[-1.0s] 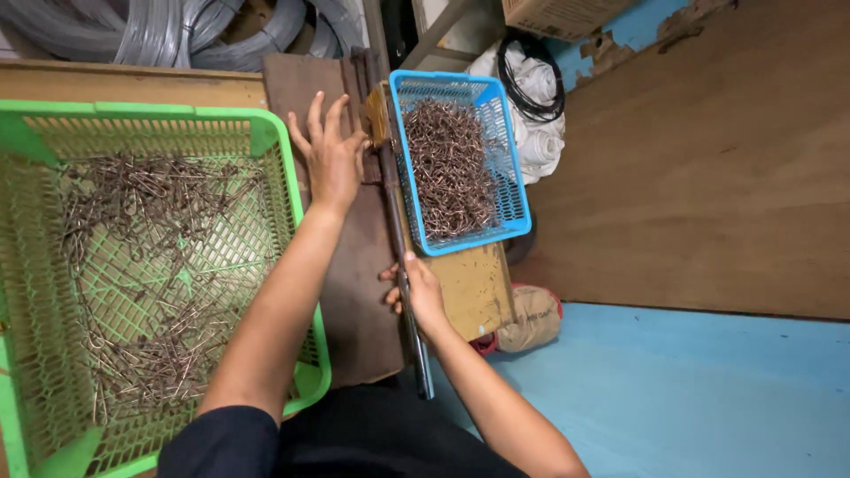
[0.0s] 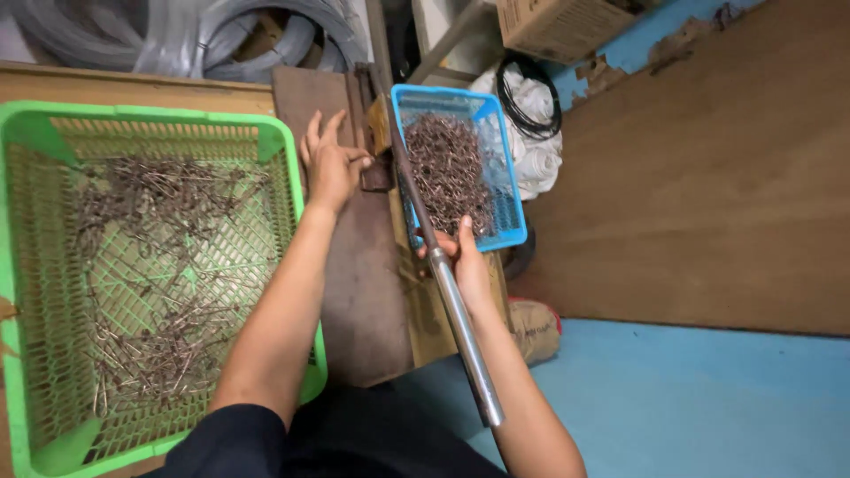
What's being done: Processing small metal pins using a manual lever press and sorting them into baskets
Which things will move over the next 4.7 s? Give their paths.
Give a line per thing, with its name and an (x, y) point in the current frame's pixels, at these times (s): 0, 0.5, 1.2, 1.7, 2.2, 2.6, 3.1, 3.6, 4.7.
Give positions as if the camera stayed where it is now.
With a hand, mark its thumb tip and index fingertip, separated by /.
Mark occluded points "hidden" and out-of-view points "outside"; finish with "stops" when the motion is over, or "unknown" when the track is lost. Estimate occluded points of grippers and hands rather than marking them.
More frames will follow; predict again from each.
steel press lever handle: (437, 259) (425, 271) (403, 285) stops
small looped copper-colored pin: (376, 161) (380, 180) (375, 181) (443, 184) hidden hidden hidden hidden hidden
small looped copper-colored pin: hidden hidden hidden hidden hidden hidden hidden (235, 282) (339, 204)
left hand: (371, 160)/(371, 156) (368, 181)/(367, 174) (362, 182)/(359, 176) (433, 184)/(431, 180) (436, 145)/(431, 132) (291, 217)/(288, 211) (223, 356)/(223, 349) (238, 294)/(236, 278) (314, 210)/(313, 204)
right hand: (466, 222)/(424, 236) (448, 238)/(412, 258) (411, 208)/(422, 199) (456, 182)/(461, 184) (486, 175)/(483, 168) (329, 203)/(333, 192) (251, 344)/(243, 333) (236, 280)/(231, 271) (398, 235)/(403, 228)

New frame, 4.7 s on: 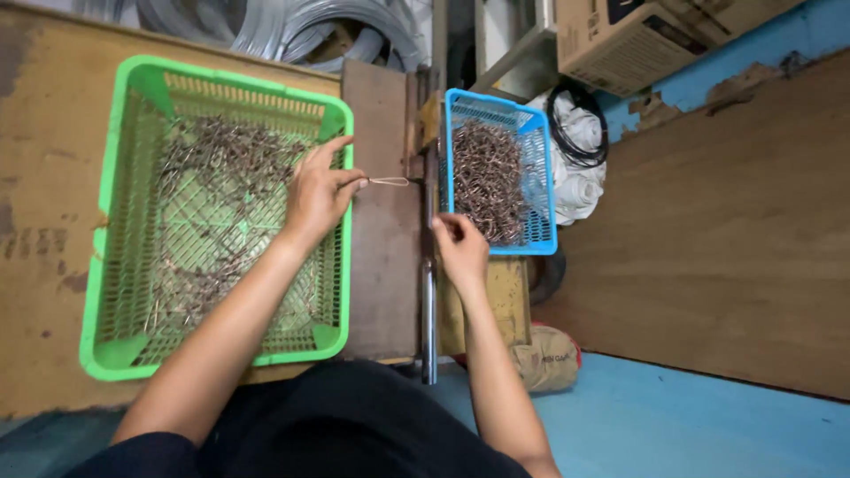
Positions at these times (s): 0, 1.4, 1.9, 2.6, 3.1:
steel press lever handle: (429, 267) (459, 255) (461, 255) (458, 258) (442, 261)
small looped copper-colored pin: (386, 181) (402, 146) (410, 146) (419, 146) (420, 147)
left hand: (363, 182)/(363, 177) (388, 140)/(386, 134) (390, 147)/(389, 137) (414, 146)/(414, 142) (416, 145)/(416, 128)
right hand: (434, 220)/(440, 216) (469, 242)/(461, 244) (472, 240)/(463, 242) (465, 241)/(460, 250) (444, 246)/(454, 264)

